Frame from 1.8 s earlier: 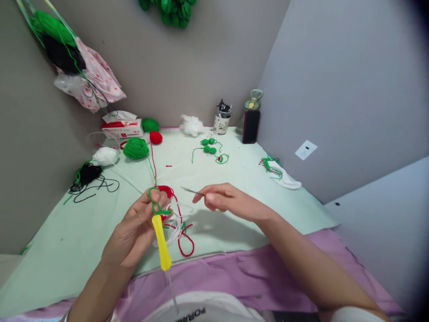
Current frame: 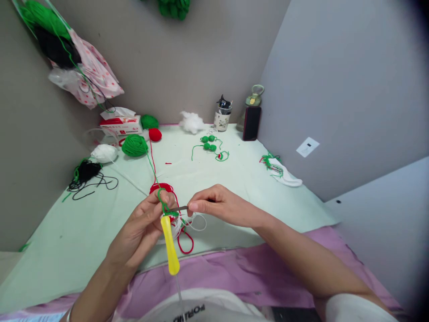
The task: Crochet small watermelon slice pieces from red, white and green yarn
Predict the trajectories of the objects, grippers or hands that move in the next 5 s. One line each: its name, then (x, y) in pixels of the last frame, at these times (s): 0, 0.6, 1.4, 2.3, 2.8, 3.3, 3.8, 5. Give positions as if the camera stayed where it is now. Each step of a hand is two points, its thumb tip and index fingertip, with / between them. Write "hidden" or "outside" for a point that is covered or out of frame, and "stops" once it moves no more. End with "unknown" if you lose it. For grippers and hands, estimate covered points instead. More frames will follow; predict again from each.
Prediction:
orange thread snips: (187, 207) (206, 184) (211, 182) stops
yellow-handled crochet hook: (170, 248) (170, 246) (225, 200) (226, 201) (240, 200) (233, 241) (232, 198) (223, 249)
crocheted watermelon slice piece: (172, 216) (171, 214) (195, 207) (196, 209) (195, 212) (195, 211) (196, 208) (192, 211)
left hand: (167, 201)/(167, 202) (168, 201)/(166, 202) (190, 202)/(188, 184) (194, 204)/(193, 185) (192, 205)/(191, 185) (194, 209)/(189, 189) (195, 205)/(190, 183) (195, 208)/(188, 185)
right hand: (186, 207)/(190, 220) (206, 184)/(206, 188) (205, 198)/(193, 197) (205, 200)/(199, 199) (218, 201)/(206, 205) (206, 217)/(193, 214) (211, 202)/(204, 205) (201, 221)/(185, 216)

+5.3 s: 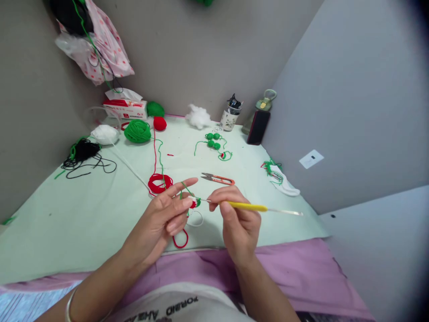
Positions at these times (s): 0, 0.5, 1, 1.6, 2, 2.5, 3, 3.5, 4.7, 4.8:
yellow-handled crochet hook: (247, 207) (242, 201) (242, 208) (240, 194) (229, 235) (235, 206) (231, 201) (244, 206) (231, 200) (236, 198)
right hand: (219, 202)/(207, 203) (219, 199)/(208, 202) (215, 201)/(205, 199) (222, 196)/(210, 201) (206, 213)/(193, 209) (209, 201)/(198, 200) (212, 196)/(203, 199) (218, 204)/(205, 205) (212, 195)/(203, 198) (213, 194)/(204, 197)

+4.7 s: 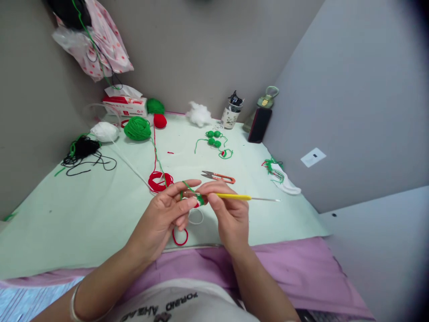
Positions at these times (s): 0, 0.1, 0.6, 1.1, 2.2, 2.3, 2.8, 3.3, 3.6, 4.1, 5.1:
yellow-handled crochet hook: (233, 197) (239, 195) (231, 227) (238, 200) (227, 232) (209, 238) (233, 214) (241, 197) (244, 198) (249, 202) (239, 190)
crocheted watermelon slice piece: (199, 200) (200, 201) (194, 202) (200, 201) (192, 200) (190, 203) (198, 202) (199, 199) (195, 201) (193, 197) (197, 203)
right hand: (214, 192)/(204, 195) (215, 191)/(206, 194) (205, 209)/(193, 205) (210, 196)/(200, 196) (202, 210)/(190, 203) (200, 210)/(189, 201) (205, 203)/(194, 198) (216, 192)/(205, 194) (219, 197)/(206, 198) (220, 196)/(207, 196) (223, 191)/(210, 196)

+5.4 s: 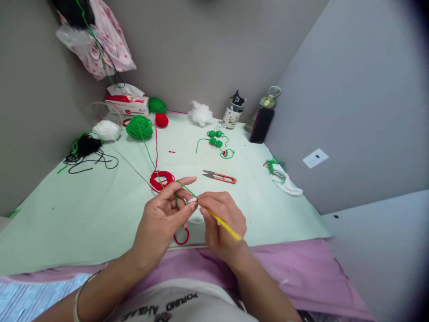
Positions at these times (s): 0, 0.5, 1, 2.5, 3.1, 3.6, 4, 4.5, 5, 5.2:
yellow-handled crochet hook: (228, 228) (235, 201) (233, 196) (241, 193) (235, 218) (236, 199) (240, 192) (246, 200) (239, 191) (236, 213)
right hand: (204, 209)/(192, 204) (212, 195)/(201, 195) (213, 192)/(204, 195) (216, 191)/(205, 194) (206, 206)/(194, 202) (214, 193)/(203, 196) (219, 191)/(208, 195) (216, 195)/(206, 194) (220, 191)/(207, 195) (210, 204)/(197, 200)

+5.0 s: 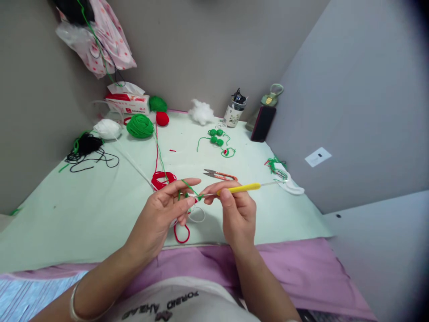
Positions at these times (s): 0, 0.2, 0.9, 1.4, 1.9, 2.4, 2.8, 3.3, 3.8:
yellow-handled crochet hook: (241, 189) (238, 211) (225, 221) (240, 196) (244, 195) (236, 219) (227, 225) (236, 209) (235, 199)
left hand: (199, 195)/(199, 181) (197, 197)/(196, 179) (204, 195)/(202, 178) (202, 195)/(202, 178) (200, 194)/(197, 179) (204, 194)/(200, 175) (200, 192)/(196, 177) (207, 201)/(199, 174) (203, 195)/(199, 175)
right hand: (221, 189)/(208, 193) (212, 202)/(199, 198) (205, 200)/(194, 196) (212, 191)/(203, 191) (220, 192)/(210, 193) (209, 202)/(198, 197) (206, 204)/(196, 194) (207, 202)/(195, 197) (214, 193)/(204, 193)

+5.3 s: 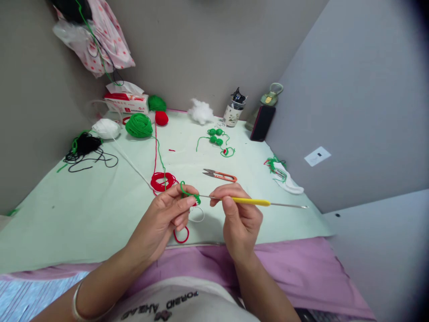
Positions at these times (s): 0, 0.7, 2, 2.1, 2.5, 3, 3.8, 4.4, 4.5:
yellow-handled crochet hook: (250, 201) (244, 198) (221, 228) (221, 236) (239, 198) (244, 189) (252, 204) (250, 200) (240, 194)
left hand: (199, 196)/(198, 194) (198, 195)/(196, 193) (204, 197)/(199, 176) (203, 195)/(204, 180) (202, 199)/(200, 179) (201, 197)/(201, 183) (200, 195)/(200, 177) stops
right hand: (225, 195)/(213, 199) (223, 194)/(213, 197) (204, 204)/(193, 197) (205, 206)/(194, 198) (217, 196)/(208, 197) (227, 191)/(213, 195) (222, 197)/(210, 198) (219, 194)/(210, 193) (217, 192)/(208, 193)

